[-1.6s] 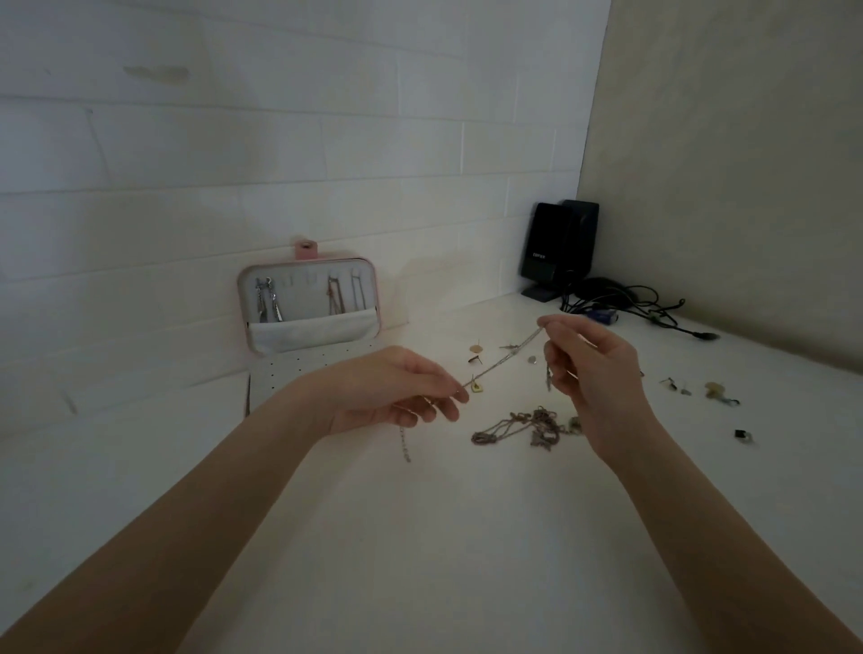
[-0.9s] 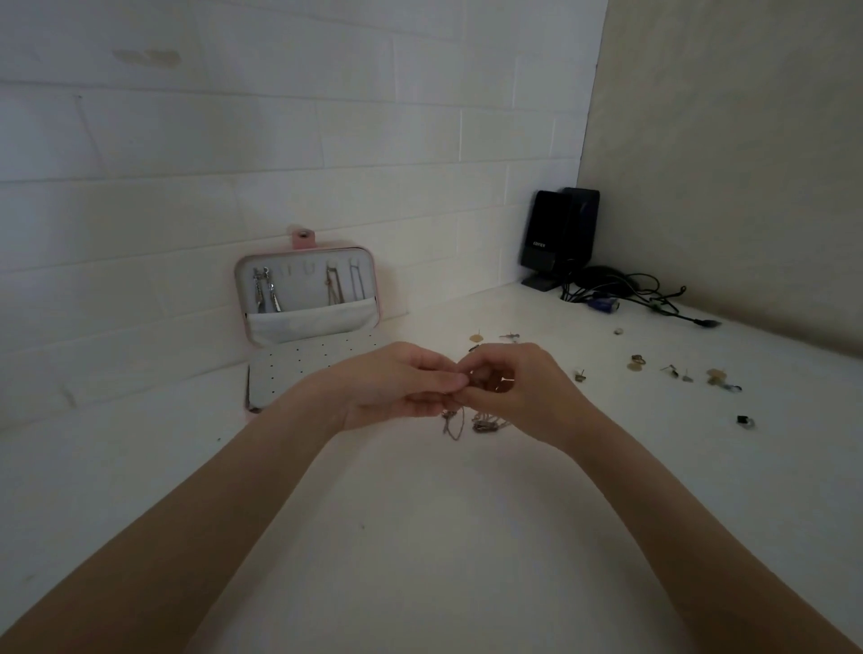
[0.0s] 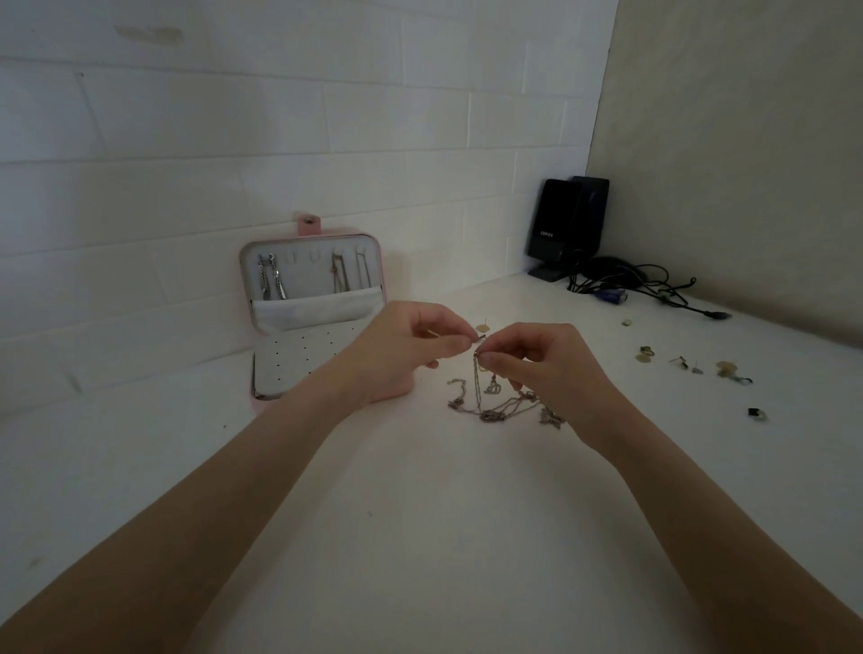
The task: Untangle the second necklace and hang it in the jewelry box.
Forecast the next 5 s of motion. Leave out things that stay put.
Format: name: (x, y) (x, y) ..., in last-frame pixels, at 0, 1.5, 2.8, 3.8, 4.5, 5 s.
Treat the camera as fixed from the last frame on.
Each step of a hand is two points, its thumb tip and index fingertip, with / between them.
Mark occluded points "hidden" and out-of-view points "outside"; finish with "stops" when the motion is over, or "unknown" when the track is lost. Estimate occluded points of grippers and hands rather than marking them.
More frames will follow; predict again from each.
thin tangled chain necklace: (477, 376) (478, 397) (478, 400) (473, 411) (473, 410) (495, 418)
left hand: (470, 343)/(479, 342) (475, 382)/(480, 389) (477, 389)/(460, 362) (482, 375)/(469, 339) (483, 364)/(473, 326) (501, 404)/(495, 366)
right hand: (479, 358)/(475, 356) (477, 374)/(470, 347) (477, 388)/(476, 359) (474, 374)/(487, 361) (474, 363)/(485, 355) (485, 398)/(481, 369)

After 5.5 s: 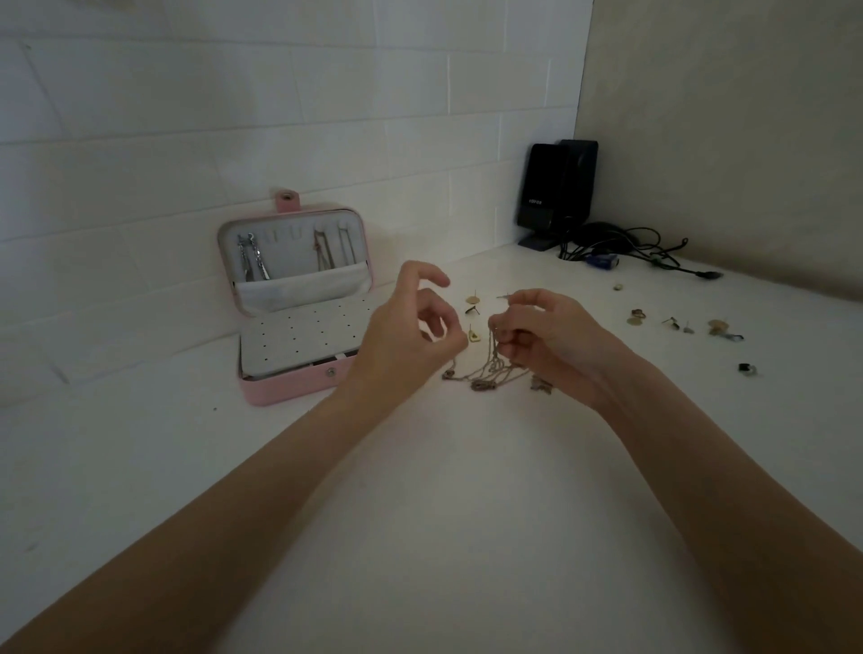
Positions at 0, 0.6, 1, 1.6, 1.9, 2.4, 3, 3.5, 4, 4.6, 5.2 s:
thin tangled chain necklace: (491, 348) (477, 358) (476, 363) (470, 356) (481, 354) (472, 348) (471, 351) (467, 364) (472, 346) (454, 345) (466, 349)
left hand: (462, 331)/(451, 288) (477, 349)/(474, 307) (477, 351)/(466, 324) (458, 325)/(449, 309) (484, 331)/(483, 328) (469, 323)/(471, 329) (466, 334)/(456, 334) (466, 341)/(447, 323) (471, 350)/(468, 322) (434, 318)/(423, 307) (460, 345)/(459, 336)
right hand: (487, 325)/(499, 302) (470, 342)/(480, 313) (473, 341)/(480, 314) (471, 332)/(484, 308) (479, 326)/(492, 304) (474, 326)/(487, 302) (473, 323)/(484, 298) (461, 348)/(468, 294) (475, 347)/(481, 291) (474, 340)/(474, 316) (489, 323)/(492, 305)

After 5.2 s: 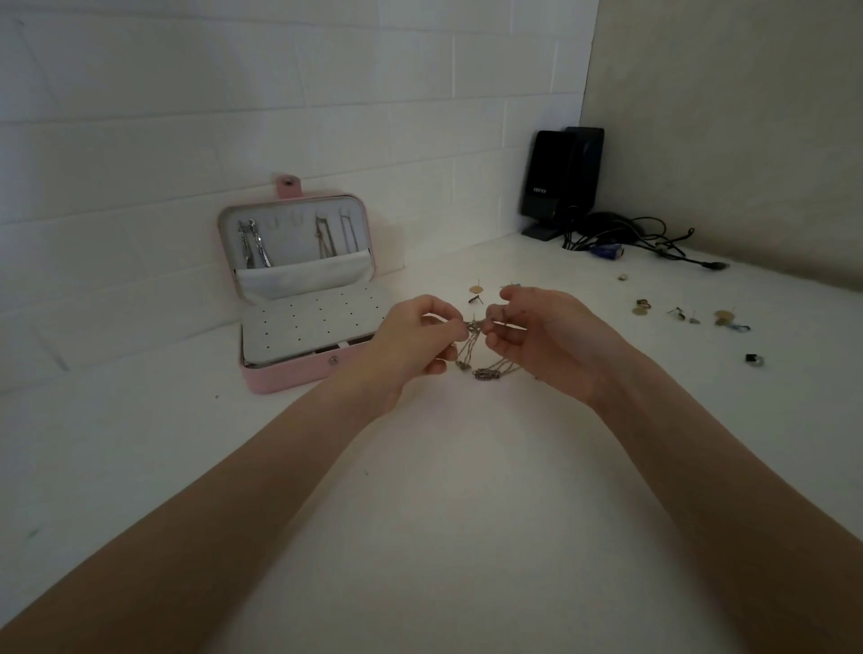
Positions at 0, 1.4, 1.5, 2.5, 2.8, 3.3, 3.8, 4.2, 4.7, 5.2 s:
thin tangled chain necklace: (471, 337) (476, 338) (473, 340) (463, 330) (471, 347) (459, 345) stops
left hand: (465, 334)/(464, 324) (465, 308)/(472, 306) (466, 311)/(470, 303) (444, 301)/(439, 292) (468, 321)/(468, 309) (461, 322)/(455, 306) (467, 328)/(466, 303) (453, 324)/(467, 309) (463, 318)/(464, 294) (466, 321)/(469, 301)
right hand: (494, 311)/(497, 293) (481, 305)/(485, 274) (484, 302)/(487, 272) (481, 299)/(475, 278) (459, 302)/(454, 287) (475, 323)/(461, 318) (457, 336)/(460, 339) (466, 335)/(470, 337) (470, 364)/(473, 354) (463, 337)/(456, 343)

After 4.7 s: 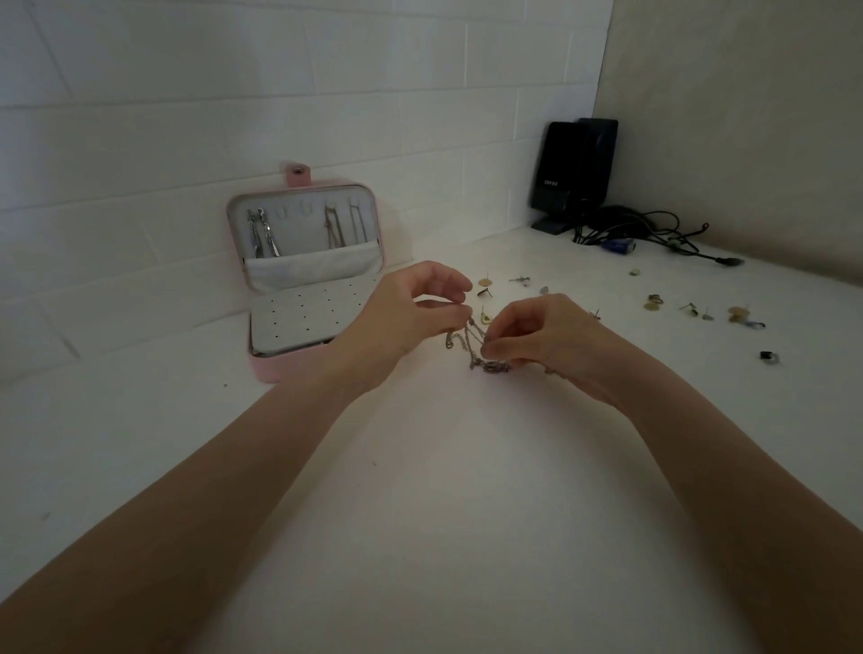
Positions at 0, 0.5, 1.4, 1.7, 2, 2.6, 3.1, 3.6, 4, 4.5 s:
thin tangled chain necklace: (469, 336) (465, 340) (490, 322) (482, 316) (491, 318) (486, 321) (482, 319) stops
left hand: (473, 310)/(475, 286) (476, 313)/(480, 292) (487, 336)/(493, 330) (477, 309)/(482, 312) (488, 320)/(494, 325) (491, 320)/(499, 320) (477, 315)/(482, 315) (483, 317)/(488, 310) (469, 303)/(470, 296) (469, 297)/(471, 290)
right hand: (479, 357)/(482, 346) (473, 329)/(465, 335) (496, 296)/(502, 307) (498, 294)/(498, 295) (502, 284)/(498, 278) (488, 295)/(476, 277) (492, 295)/(489, 281) (488, 305)/(486, 308) (487, 295)/(491, 289) (482, 306)/(477, 306)

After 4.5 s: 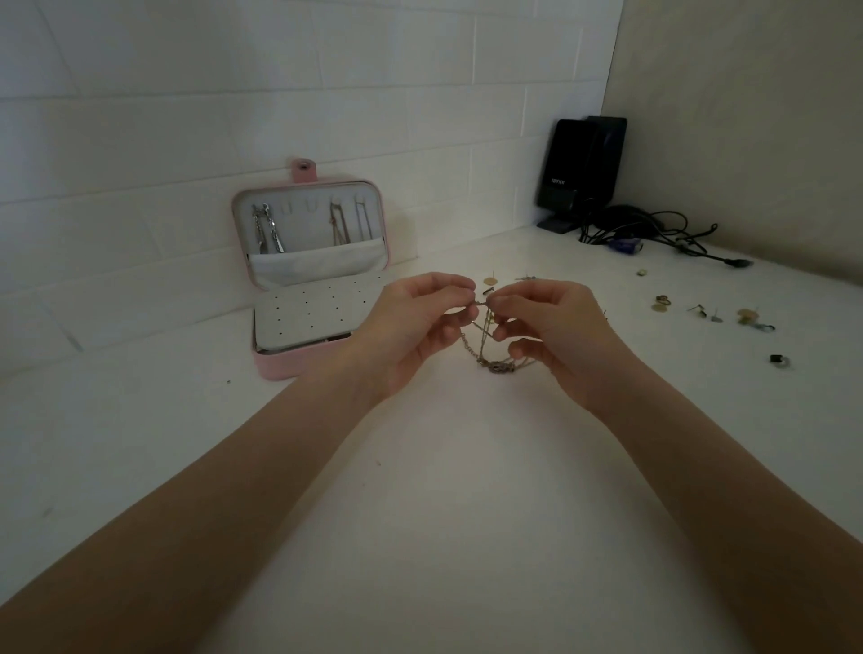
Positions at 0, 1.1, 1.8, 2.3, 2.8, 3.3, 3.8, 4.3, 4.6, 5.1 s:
thin tangled chain necklace: (485, 322) (485, 320) (480, 316) (472, 301) (467, 308) (477, 318) (482, 310) (474, 316) (478, 321) (485, 322)
left hand: (476, 295)/(478, 288) (474, 311)/(487, 307) (470, 300)/(475, 300) (454, 290)/(457, 284) (461, 279)/(464, 278) (481, 292)/(478, 290) (471, 295)/(473, 289) (462, 291)/(475, 287) (468, 296)/(481, 291) (478, 294)/(489, 289)
right hand: (489, 305)/(484, 305) (491, 306)/(486, 308) (484, 318)/(486, 319) (486, 310)/(483, 315) (486, 302)/(483, 308) (469, 317)/(467, 336) (499, 296)/(504, 298) (485, 302)/(488, 293) (497, 295)/(476, 296) (491, 297)/(473, 307)

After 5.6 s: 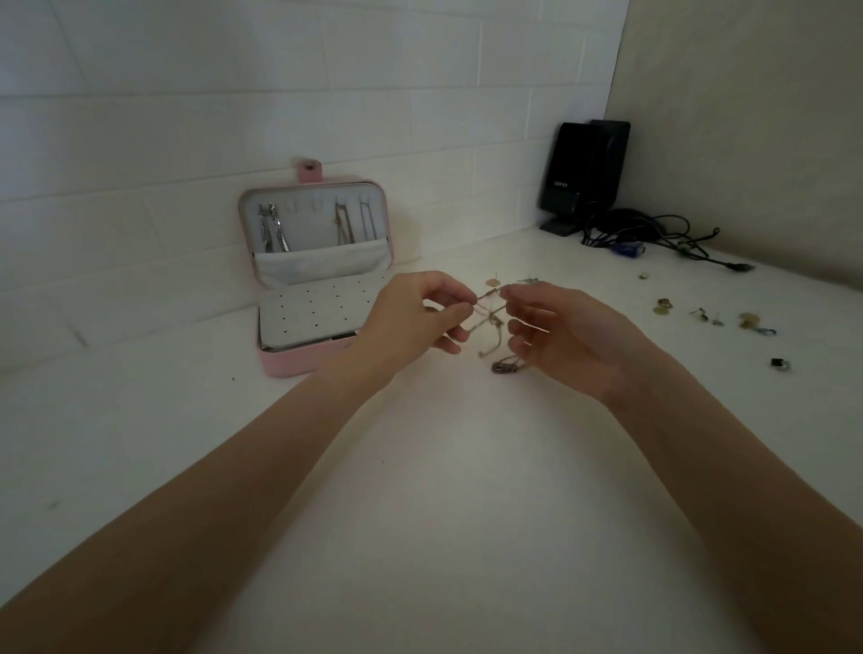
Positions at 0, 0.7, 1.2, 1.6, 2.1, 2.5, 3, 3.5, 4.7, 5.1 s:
left hand: (469, 308)/(476, 303) (469, 294)/(471, 296) (483, 297)/(482, 301) (487, 305)/(494, 310) (475, 304)/(476, 306) (478, 320)/(480, 320) (481, 312)/(485, 316) (466, 306)/(460, 305) (489, 320)/(485, 326) (482, 315)/(484, 326)
right hand: (500, 296)/(497, 296) (507, 294)/(499, 302) (472, 316)/(466, 323) (495, 302)/(497, 304) (495, 304)/(492, 306) (488, 316)/(484, 323) (485, 310)/(480, 314) (492, 315)/(484, 322) (497, 309)/(488, 304) (506, 318)/(497, 308)

